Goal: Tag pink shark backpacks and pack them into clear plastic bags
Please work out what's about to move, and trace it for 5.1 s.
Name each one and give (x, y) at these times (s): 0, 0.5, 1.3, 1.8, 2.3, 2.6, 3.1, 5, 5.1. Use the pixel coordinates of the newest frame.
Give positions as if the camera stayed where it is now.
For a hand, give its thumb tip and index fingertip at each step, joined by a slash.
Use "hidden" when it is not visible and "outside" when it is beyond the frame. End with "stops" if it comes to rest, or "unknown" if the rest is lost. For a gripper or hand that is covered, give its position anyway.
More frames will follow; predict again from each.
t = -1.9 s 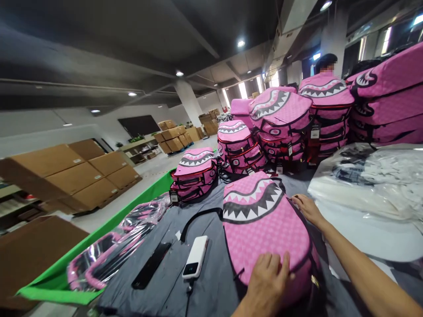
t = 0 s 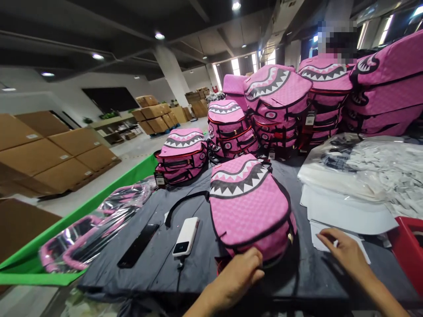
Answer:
pink shark backpack: (251, 210) (250, 213) (250, 213) (250, 213) (250, 213) (250, 213) (250, 213) (248, 201) (247, 199)
translucent wrapping sheet: (338, 241) (333, 238) (300, 302) (269, 297) (281, 286) (298, 282) (280, 264) (266, 262) (265, 258)
left hand: (265, 272)/(261, 273) (285, 310)/(287, 293) (283, 311)/(288, 297) (239, 282)/(241, 274) (280, 283)/(270, 275) (273, 281)/(272, 279) (274, 282)/(271, 273) (254, 287)/(236, 265) (254, 281)/(235, 260)
right hand: (315, 239)/(318, 241) (327, 230)/(331, 236) (301, 292)/(304, 289) (271, 272)/(279, 272) (282, 284)/(286, 275) (307, 270)/(309, 266) (289, 237)/(297, 236) (279, 248)/(283, 240) unknown

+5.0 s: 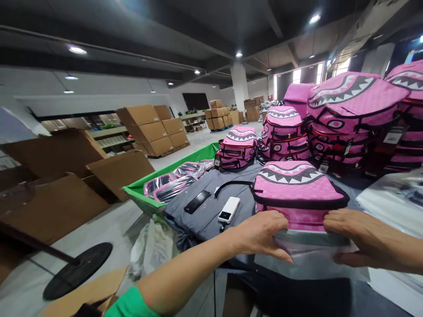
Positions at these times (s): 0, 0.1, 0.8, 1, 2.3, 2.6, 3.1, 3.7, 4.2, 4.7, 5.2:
pink shark backpack: (297, 195) (297, 193) (303, 199) (301, 197) (302, 206) (301, 204) (300, 205) (301, 205) (302, 206) (299, 206) (301, 201)
translucent wrapping sheet: (307, 255) (308, 250) (307, 232) (307, 235) (304, 260) (308, 259) (306, 264) (302, 266) (303, 267) (322, 265) (328, 254)
left hand: (295, 265)/(281, 238) (295, 261)/(280, 234) (284, 235)/(286, 226) (278, 215)/(280, 220) (290, 259)/(284, 260) (296, 264)/(301, 242) (290, 266)/(285, 267) (282, 275)/(278, 273) (279, 275)/(282, 275) (320, 269)/(307, 280) (328, 271)/(318, 272)

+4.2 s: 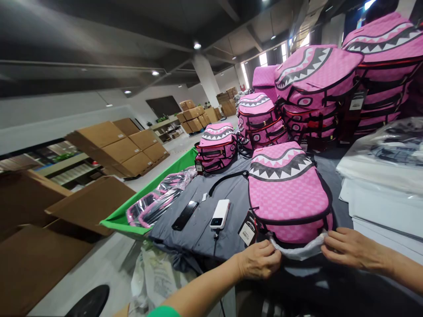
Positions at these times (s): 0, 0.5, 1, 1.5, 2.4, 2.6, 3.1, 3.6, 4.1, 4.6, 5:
pink shark backpack: (288, 191) (286, 191) (288, 186) (291, 186) (292, 184) (294, 187) (286, 186) (287, 185) (295, 187) stops
translucent wrapping sheet: (299, 251) (315, 243) (320, 230) (308, 236) (328, 229) (335, 229) (336, 229) (332, 228) (337, 228) stops
piece of clear tape: hidden hidden hidden hidden hidden hidden outside outside (335, 243) (331, 241) (329, 242)
left hand: (279, 266)/(282, 265) (314, 248)/(305, 262) (322, 247)/(314, 250) (294, 234)/(295, 232) (338, 239)/(323, 245) (333, 238)/(322, 243) (320, 242)/(322, 246) (330, 242)/(324, 249) (341, 248)/(320, 246) (333, 242)/(330, 249) (331, 241)/(328, 220)
right hand: (331, 243)/(323, 249) (329, 239)/(328, 240) (335, 217)/(329, 225) (319, 232)/(316, 232) (348, 243)/(339, 229) (416, 271)/(412, 250) outside unknown

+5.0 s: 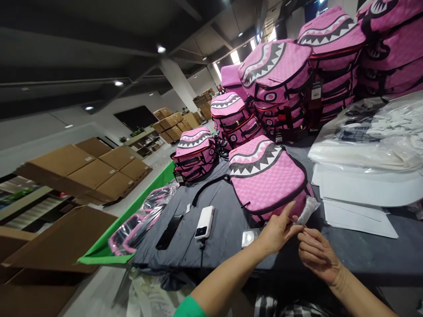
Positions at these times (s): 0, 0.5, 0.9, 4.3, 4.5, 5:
pink shark backpack: (268, 180) (267, 182) (269, 180) (240, 201) (240, 205) (255, 218)
translucent wrapping sheet: (305, 214) (305, 217) (297, 226) (262, 264) (274, 256) hidden
left hand: (302, 227)/(299, 206) (286, 242)/(300, 237) (271, 226)/(276, 227) (239, 267)/(247, 254) (254, 258)/(256, 251) (247, 268)/(251, 263)
right hand: (306, 229)/(311, 238) (308, 229)/(300, 235) (293, 223)/(303, 237) (268, 248)/(259, 227) (275, 206)/(271, 186) (303, 258)/(292, 237)

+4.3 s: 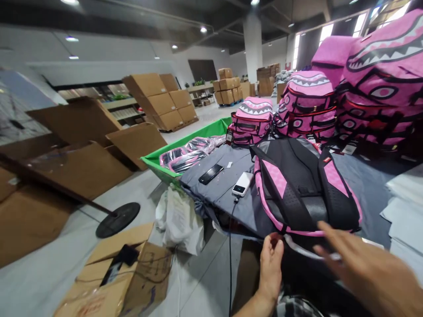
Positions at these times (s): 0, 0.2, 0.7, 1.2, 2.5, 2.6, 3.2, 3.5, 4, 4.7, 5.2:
pink shark backpack: (304, 187) (302, 190) (315, 211) (322, 213) (311, 187) stops
translucent wrapping sheet: (307, 252) (324, 255) hidden hidden (283, 239) stops
translucent wrapping sheet: hidden hidden hidden hidden outside outside (421, 304) (380, 279) stops
black hang tag with red loop: (363, 230) (363, 230) (363, 230) (363, 230) (363, 230) (363, 230) (328, 269) (329, 306) (320, 272) (331, 284) (331, 284)
left hand: (284, 240)/(282, 233) (299, 243)/(292, 237) (289, 245)/(287, 244) unknown
right hand: (323, 244)/(320, 221) (349, 213)/(345, 192) (351, 277)/(350, 251) (387, 228)/(374, 213) unknown

